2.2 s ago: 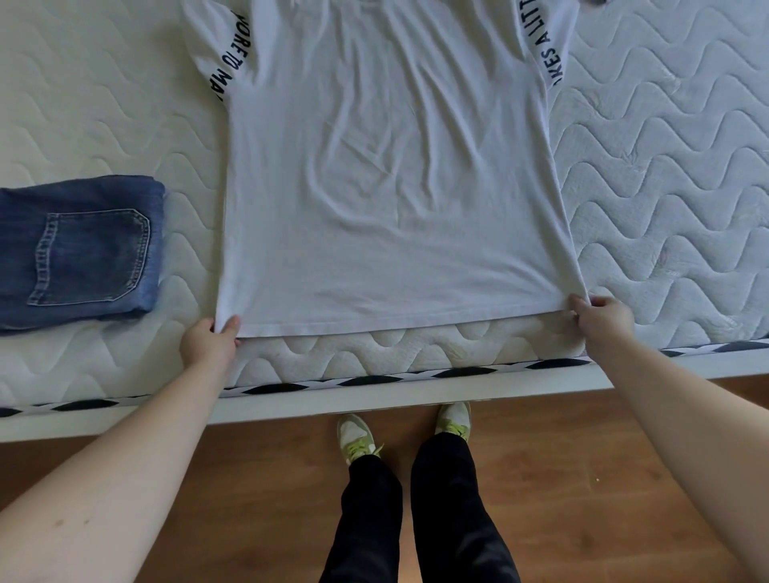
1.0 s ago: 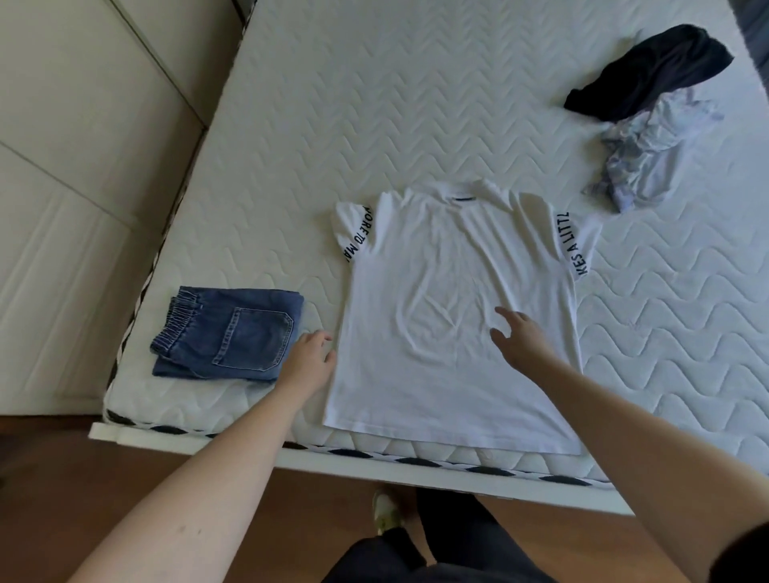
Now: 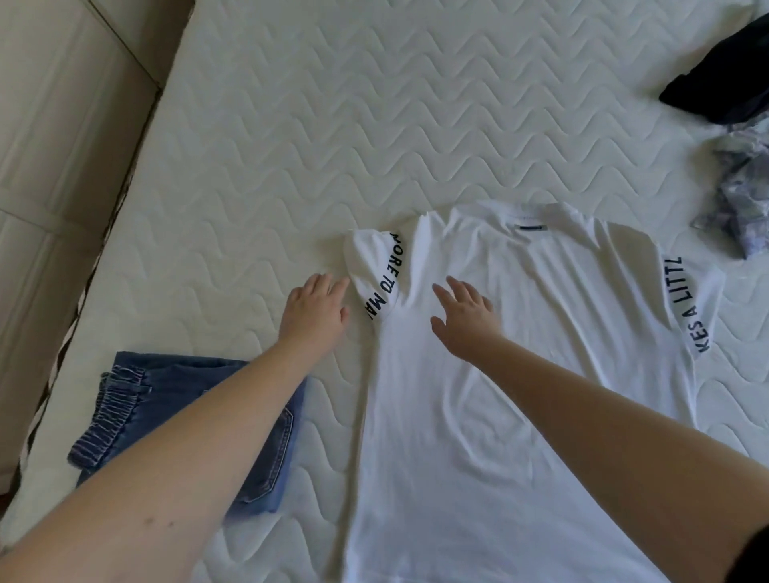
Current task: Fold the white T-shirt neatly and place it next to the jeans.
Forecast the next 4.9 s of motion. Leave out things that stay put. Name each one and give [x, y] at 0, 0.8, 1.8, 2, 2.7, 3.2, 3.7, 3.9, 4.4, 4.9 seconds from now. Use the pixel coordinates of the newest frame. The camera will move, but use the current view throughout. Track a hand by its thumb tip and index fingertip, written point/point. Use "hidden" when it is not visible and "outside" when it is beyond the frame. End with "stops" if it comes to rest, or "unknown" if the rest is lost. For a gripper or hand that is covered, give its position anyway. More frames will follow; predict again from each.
white T-shirt with lettered sleeves: [529, 385] [515, 376] [513, 372] [515, 374] [511, 378] stops
left hand: [342, 307]/[340, 278] [345, 288]/[331, 278] [312, 291]/[319, 281] [341, 293]/[343, 279] [312, 263]/[310, 268] [294, 262]/[300, 255] [279, 272]/[293, 277] [297, 261]/[297, 252] [289, 281]/[299, 274] [308, 252]/[313, 264]
right hand: [433, 313]/[438, 279] [405, 305]/[407, 271] [393, 301]/[400, 266] [393, 302]/[398, 267] [372, 302]/[370, 284] [332, 310]/[355, 297] [361, 329]/[364, 327] [362, 348]/[349, 328] [375, 361]/[360, 353] [368, 332]/[365, 321]

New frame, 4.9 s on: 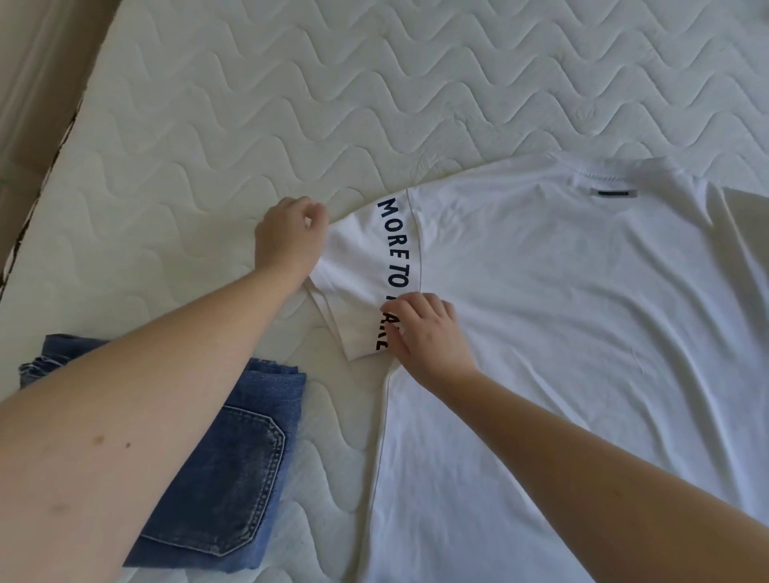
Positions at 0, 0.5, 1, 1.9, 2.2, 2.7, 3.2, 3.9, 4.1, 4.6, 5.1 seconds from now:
white T-shirt with lettered sleeves: [586, 394] [582, 419] [577, 411] [571, 406] [574, 398] [585, 391] [595, 398] [595, 398] [596, 400] [591, 406] [566, 393]
left hand: [313, 209]/[319, 227] [417, 172]/[398, 197] [429, 205]/[421, 188] [395, 193]/[378, 197] [373, 234]/[347, 229] [302, 251]/[292, 253] [345, 286]/[337, 281] [332, 241]/[325, 251] [323, 250]/[310, 226] [330, 288]/[329, 275] [608, 310]/[610, 296]
right hand: [392, 325]/[388, 310] [510, 200]/[522, 165] [548, 144]/[571, 165] [564, 180]/[575, 137] [446, 296]/[439, 257] [393, 350]/[379, 345] [397, 368]/[413, 322] [371, 400]/[376, 346] [373, 403]/[376, 347] [376, 402]/[373, 346] [693, 353]/[708, 305]

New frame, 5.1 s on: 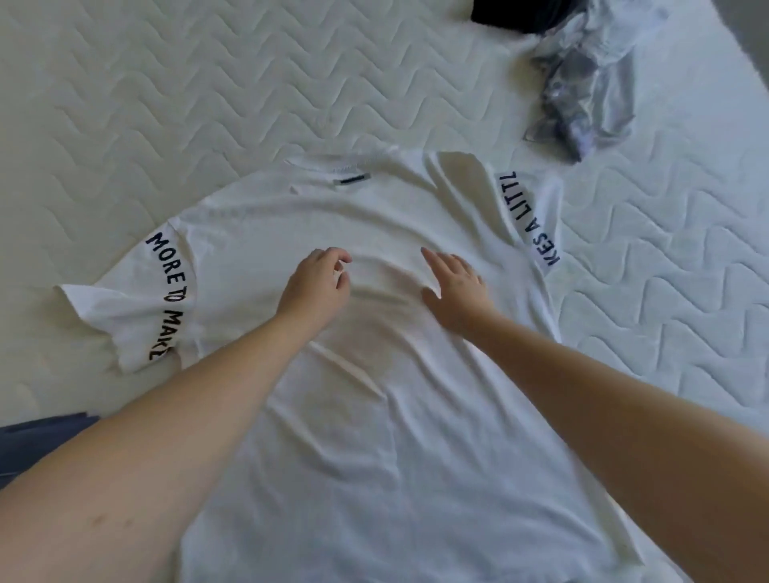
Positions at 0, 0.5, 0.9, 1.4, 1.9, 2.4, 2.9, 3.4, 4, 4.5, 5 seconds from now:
white T-shirt with lettered sleeves: [379, 367] [379, 367] [371, 333] [397, 323] [381, 321] [389, 315] [393, 314] [392, 323] [372, 325] [360, 317] [360, 328]
left hand: [341, 273]/[347, 261] [495, 207]/[494, 174] [500, 187]/[479, 174] [519, 164]/[521, 168] [535, 190]/[537, 180] [583, 191]/[575, 188] [621, 189]/[618, 189] [611, 188]/[632, 195] [580, 314]/[575, 307] [587, 428]/[585, 431] [599, 488]/[603, 491]
right hand: [423, 286]/[426, 246] [563, 225]/[576, 212] [541, 222]/[542, 222] [622, 190]/[648, 204] [600, 230]/[614, 216] [629, 237]/[627, 229] [584, 263]/[577, 256] [595, 267]/[608, 283] [610, 259]/[603, 276] [624, 489]/[615, 487] [605, 539]/[607, 532]

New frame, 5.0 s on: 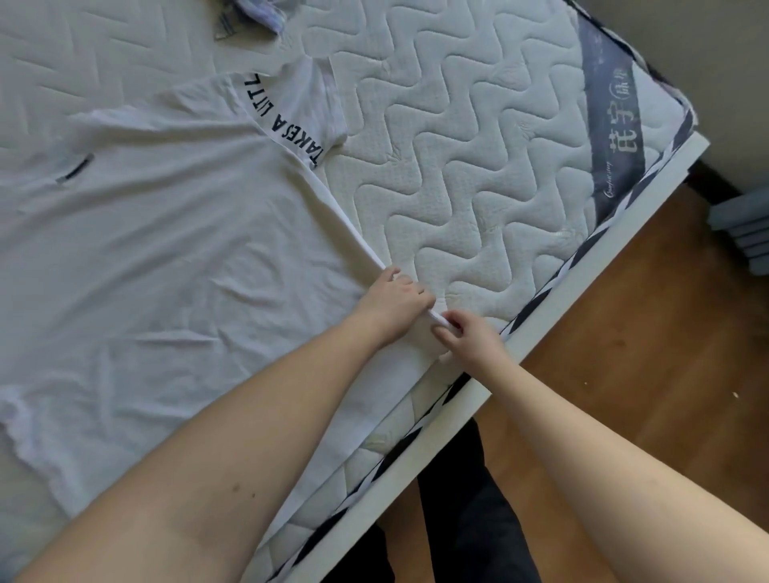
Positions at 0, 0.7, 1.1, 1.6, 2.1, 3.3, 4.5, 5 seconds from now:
white T-shirt with lettered sleeves: [180, 301] [197, 281] [198, 271] [181, 279] [184, 289] [207, 275] [176, 308] [175, 307]
left hand: [409, 298]/[422, 298] [373, 197]/[357, 189] [354, 127]/[337, 106] [292, 105]/[305, 76] [327, 122]/[307, 132] [344, 122]/[353, 85] [115, 217]/[128, 179] [120, 225]/[71, 200]
right hand: [431, 329]/[432, 324] [432, 311]/[445, 309] [420, 297]/[434, 297] [416, 320]/[420, 317] [409, 318]/[414, 317] [409, 316]/[413, 312] [368, 437]/[350, 402] [395, 432]/[361, 389]

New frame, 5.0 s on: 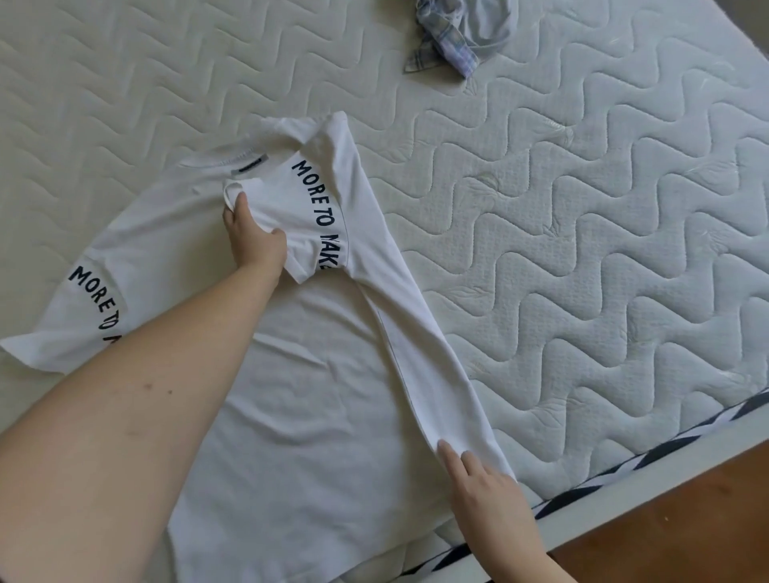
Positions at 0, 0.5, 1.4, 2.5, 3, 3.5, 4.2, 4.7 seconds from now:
white T-shirt with lettered sleeves: [303, 327] [301, 326] [302, 326] [294, 322] [295, 322] [295, 325] [284, 337] [270, 351]
left hand: [274, 231]/[242, 197] [280, 255]/[274, 228] [280, 277]/[262, 247] [361, 322]/[359, 342] [346, 307]/[349, 315] [423, 387]/[420, 385] [450, 491]/[447, 509] [344, 460]/[346, 469]
right hand: [481, 539]/[452, 472] [474, 546]/[447, 469] [482, 536]/[451, 467] [522, 495]/[507, 465] [520, 496]/[506, 466] [501, 482]/[496, 462] [529, 502]/[523, 484] [412, 431]/[398, 402]

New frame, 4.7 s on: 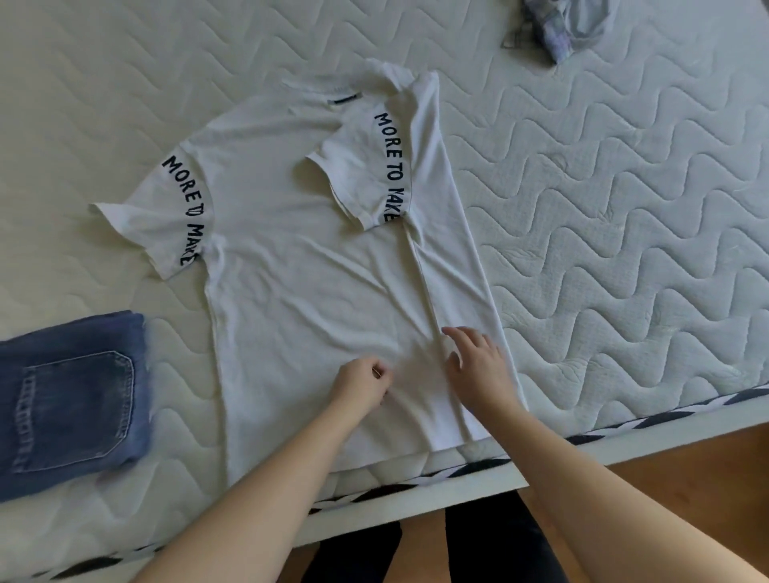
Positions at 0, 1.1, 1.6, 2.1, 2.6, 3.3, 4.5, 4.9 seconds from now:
white T-shirt with lettered sleeves: [342, 264] [342, 265] [329, 249] [353, 248] [361, 251] [369, 256] [373, 248] [373, 247]
left hand: [388, 371]/[389, 378] [170, 240]/[173, 251] [237, 205]/[233, 161] [303, 201]/[302, 155] [297, 253]/[298, 233] [315, 208]/[306, 179] [270, 129]/[259, 122] [251, 109]/[254, 112]
right hand: [456, 356]/[445, 331] [281, 264]/[273, 237] [188, 146]/[222, 142] [304, 137]/[299, 136] [323, 189]/[321, 170] [369, 169]/[374, 168] [383, 179]/[383, 175] [385, 182]/[388, 175]

